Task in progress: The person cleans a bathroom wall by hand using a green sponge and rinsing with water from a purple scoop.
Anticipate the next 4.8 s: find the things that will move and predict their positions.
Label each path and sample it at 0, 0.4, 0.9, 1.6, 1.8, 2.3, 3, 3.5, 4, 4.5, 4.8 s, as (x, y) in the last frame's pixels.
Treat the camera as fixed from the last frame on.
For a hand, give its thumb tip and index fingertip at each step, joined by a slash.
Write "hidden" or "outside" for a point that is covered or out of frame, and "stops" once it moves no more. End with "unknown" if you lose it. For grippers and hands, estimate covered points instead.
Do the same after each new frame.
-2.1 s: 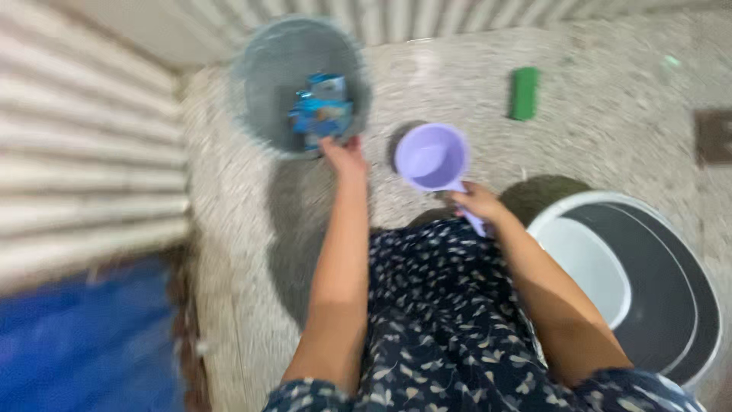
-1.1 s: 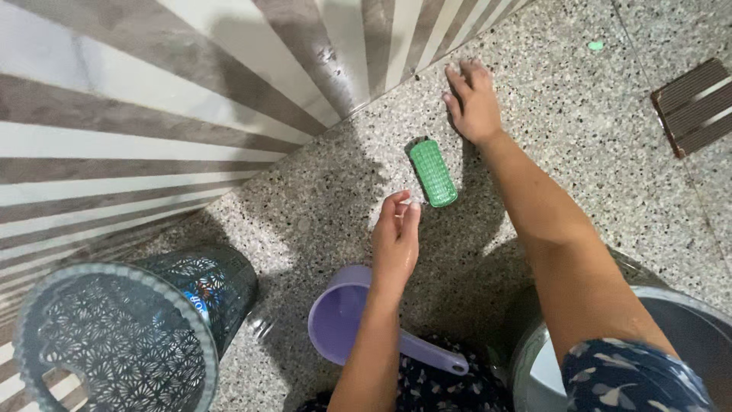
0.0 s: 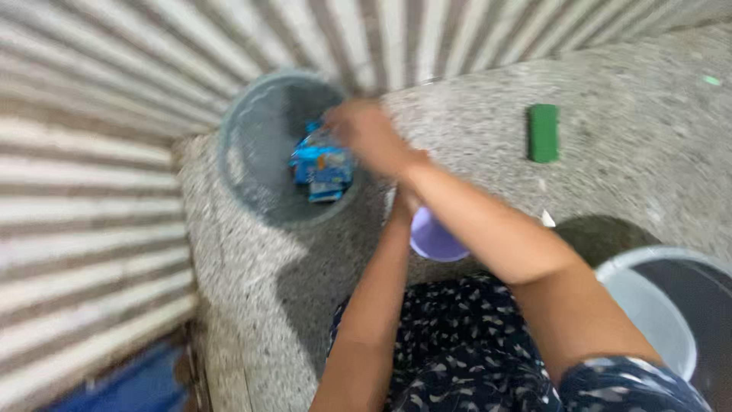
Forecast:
left hand: (423, 155)/(425, 151) (474, 161)/(445, 133) (487, 187)/(442, 145) (486, 173)/(444, 137) (483, 183)/(451, 145) (476, 186)/(457, 168) (409, 165)/(402, 159) (320, 182)/(302, 178) (277, 191)/(249, 194) (358, 151)/(356, 142) (352, 154)/(344, 137)
right hand: (332, 130)/(325, 117) (536, 78)/(539, 62) (634, 51)/(649, 28) (553, 124)/(553, 113) (543, 141)/(543, 130) (518, 163)/(516, 153) (462, 166)/(463, 171) (331, 146)/(328, 123) (426, 136)/(429, 117) (367, 127)/(366, 119) (350, 146)/(356, 138)

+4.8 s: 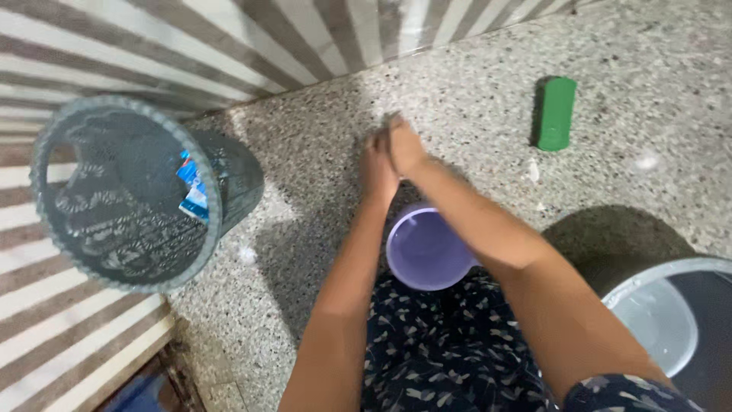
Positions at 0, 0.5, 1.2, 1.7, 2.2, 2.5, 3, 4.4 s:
purple plastic scoop: (428, 248) (438, 247) (693, 370) (713, 333) (617, 176) (608, 170) (520, 205) (487, 218)
left hand: (394, 153)/(384, 133) (429, 169)/(427, 148) (408, 147)/(404, 142) (511, 176)/(503, 168) (501, 134)/(492, 118) (424, 154)/(402, 149) (381, 191)/(363, 179) (374, 158)/(371, 155)
right hand: (386, 137)/(392, 126) (479, 276)/(478, 265) (635, 372)/(638, 373) (701, 408)/(699, 401) (605, 236)/(625, 218) (603, 220)/(596, 221) (519, 261)/(518, 248) (487, 256)/(505, 224)

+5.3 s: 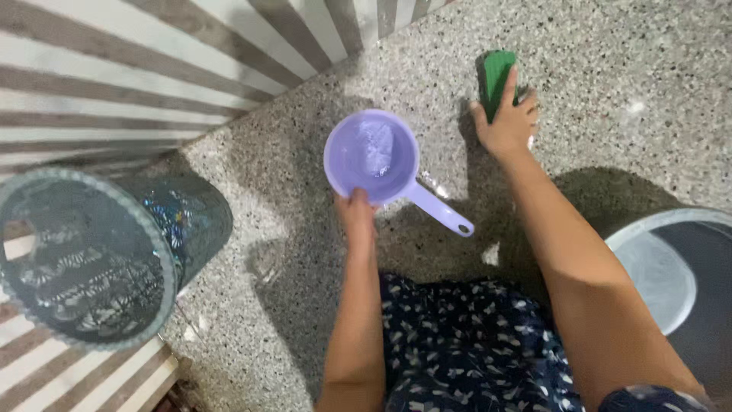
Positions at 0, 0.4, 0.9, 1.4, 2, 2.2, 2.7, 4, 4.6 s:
purple plastic scoop: (375, 160) (340, 154) (350, 128) stops
green scrub sponge: (498, 80) outside (463, 7) (461, 9) outside outside outside outside outside
left hand: (360, 191)/(349, 175) (335, 184)/(336, 180) (367, 165)/(354, 157) (411, 150)/(380, 136) (414, 152)/(380, 131) (416, 152)/(382, 136) (408, 156)/(376, 136) (407, 152)/(373, 137) (409, 162)/(377, 145)
right hand: (471, 107)/(514, 68) (489, 20)/(506, 8) (469, 4)/outside (466, 20)/(479, 7) outside outside outside outside outside

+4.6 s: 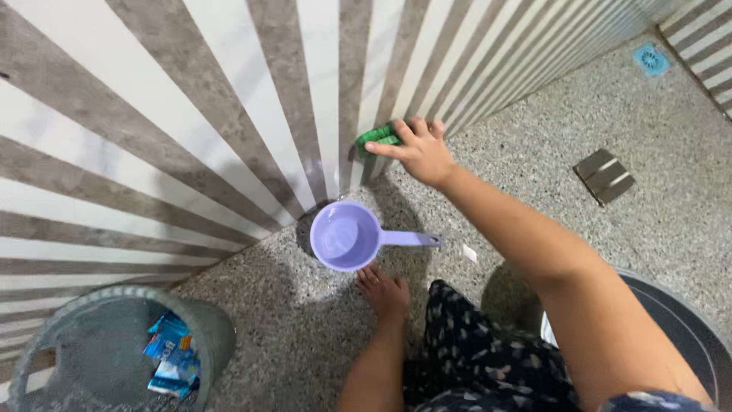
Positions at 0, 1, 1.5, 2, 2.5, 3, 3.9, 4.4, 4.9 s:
green scrub sponge: (380, 138) (280, 163) (354, 30) outside outside outside (417, 33) (367, 83) (402, 76)
left hand: (398, 276)/(368, 263) (306, 187)/(208, 201) (313, 184)/(211, 213) (290, 179)/(172, 223) (348, 144)/(250, 133) (344, 152)/(251, 147) (339, 158)/(254, 153) (340, 159)/(261, 147) (337, 155)/(261, 142)
right hand: (398, 146)/(365, 150) (312, 160)/(264, 180) (402, 111)/(343, 124) (425, 54)/(420, 15) outside outside (426, 45)/(417, 21) (368, 107)/(357, 101) (407, 99)/(403, 84)

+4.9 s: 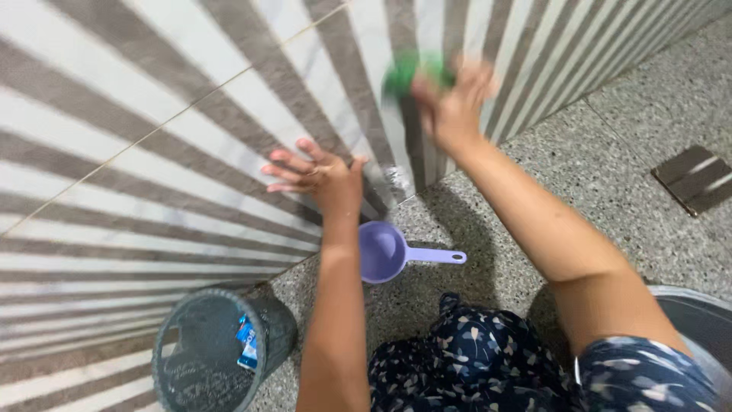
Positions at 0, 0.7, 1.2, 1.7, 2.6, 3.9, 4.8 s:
purple plastic scoop: (383, 252) (383, 252) (383, 252) (383, 252) (383, 252) (370, 223) (567, 134)
green scrub sponge: (416, 76) (492, 29) (495, 34) (485, 28) (459, 119) (478, 220) (475, 215)
left hand: (365, 151)/(292, 144) (368, 145)/(287, 132) (368, 147)/(284, 140) (373, 144)/(301, 145) (383, 143)/(325, 134) (390, 226)/(401, 226) (461, 119)/(456, 110)
right hand: (425, 95)/(416, 83) (487, 46)/(548, 28) (491, 52)/(549, 33) (489, 45)/(542, 23) (451, 123)/(494, 106) (483, 217)/(495, 208) (577, 202)/(569, 191)

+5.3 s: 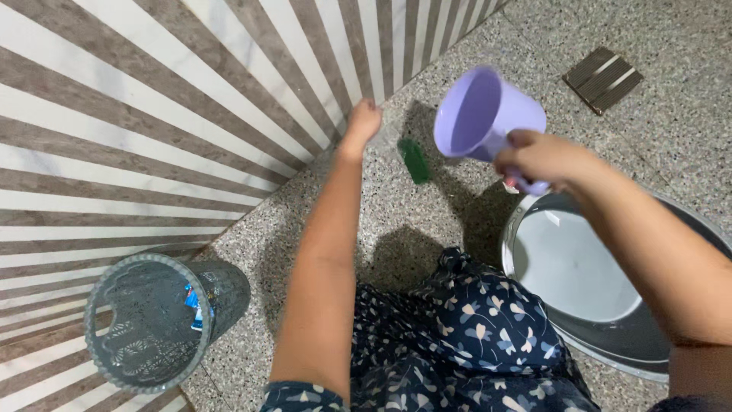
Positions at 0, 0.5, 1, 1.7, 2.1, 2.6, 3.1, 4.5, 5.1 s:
purple plastic scoop: (486, 117) (518, 114) (684, 296) (615, 237) (442, 123) (377, 168) stops
green scrub sponge: (414, 160) (414, 160) (414, 160) (414, 160) (414, 160) (414, 160) (386, 140) (358, 4) (369, 91)
left hand: (380, 106)/(373, 100) (398, 112)/(392, 120) (464, 190)/(462, 177) (460, 179)/(455, 176) (364, 98)/(377, 101) (358, 175)/(355, 173) (355, 187)/(330, 176) (346, 169)/(349, 184) (382, 170)/(340, 145)
right hand: (498, 166)/(497, 158) (507, 203)/(526, 174) (642, 318)/(654, 318) (629, 304)/(619, 301) (468, 175)/(466, 150) (410, 196)/(407, 177) (395, 147)/(390, 121) (354, 6)/outside (360, 77)/(382, 75)

